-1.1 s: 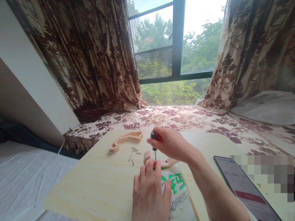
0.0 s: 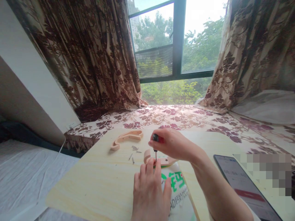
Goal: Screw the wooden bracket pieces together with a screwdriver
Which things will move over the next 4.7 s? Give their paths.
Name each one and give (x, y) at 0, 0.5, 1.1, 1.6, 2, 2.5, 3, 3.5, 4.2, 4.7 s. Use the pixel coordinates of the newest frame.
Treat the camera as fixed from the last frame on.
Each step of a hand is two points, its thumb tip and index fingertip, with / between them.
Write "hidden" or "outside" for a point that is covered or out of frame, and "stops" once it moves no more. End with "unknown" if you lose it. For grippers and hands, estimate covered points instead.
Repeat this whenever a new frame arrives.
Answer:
wooden hook bracket: (162, 161) (162, 161) (162, 161) (162, 162) (162, 162) (164, 167) stops
white and green printed cardboard: (175, 191) (175, 191) (175, 191) (175, 192) (176, 193) (177, 199) (178, 199) (177, 196) stops
left hand: (165, 177)/(161, 161) (165, 177)/(160, 161) (163, 178)/(160, 161) (165, 178)/(160, 161) (164, 180)/(161, 162) (163, 189)/(164, 168) stops
right hand: (151, 143)/(156, 147) (153, 142)/(157, 145) (152, 140)/(153, 141) (150, 141)/(156, 145) (152, 144)/(153, 144) (150, 144)/(155, 147) (152, 148)/(154, 148) (153, 149)/(155, 151) (152, 146)/(156, 147) (152, 150)/(155, 151)

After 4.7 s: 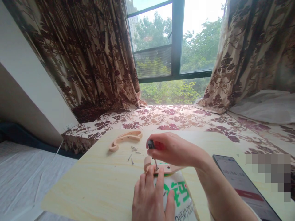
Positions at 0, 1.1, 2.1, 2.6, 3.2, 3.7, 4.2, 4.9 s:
right hand: (152, 151)/(154, 152) (150, 144)/(158, 147) (151, 148)/(151, 149) (150, 147)/(153, 149) (150, 143)/(159, 146) stops

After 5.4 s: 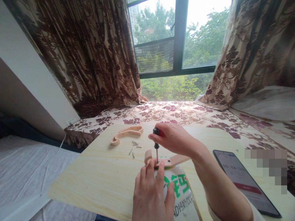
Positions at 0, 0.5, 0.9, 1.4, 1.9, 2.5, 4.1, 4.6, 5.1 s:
white and green printed cardboard: (177, 193) (177, 193) (176, 193) (177, 193) (176, 193) (176, 193) hidden hidden (173, 185)
right hand: (150, 136)/(160, 139) (152, 137)/(161, 140) (151, 136)/(161, 139) (152, 139)/(158, 140) (152, 142)/(153, 142) (150, 138)/(155, 139) (154, 142)/(156, 141) (155, 144)/(154, 143) (156, 143)/(154, 144)

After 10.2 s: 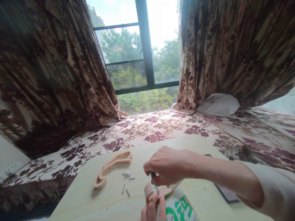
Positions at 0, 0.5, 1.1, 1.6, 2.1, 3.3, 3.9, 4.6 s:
right hand: (155, 180)/(152, 177) (158, 181)/(153, 180) (155, 178)/(156, 179) (160, 178)/(155, 182) (156, 182)/(155, 183) (157, 178)/(155, 180) (155, 180)/(157, 183) (155, 177)/(157, 179)

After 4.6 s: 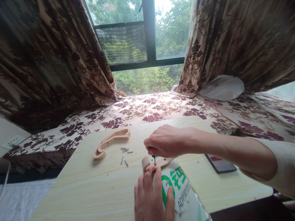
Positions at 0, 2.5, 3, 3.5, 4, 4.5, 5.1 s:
red and black screwdriver: (153, 154) (175, 157) (173, 157) (171, 156) (169, 155) (154, 156) (151, 151)
right hand: (152, 151)/(154, 153) (173, 158)/(172, 161) unknown

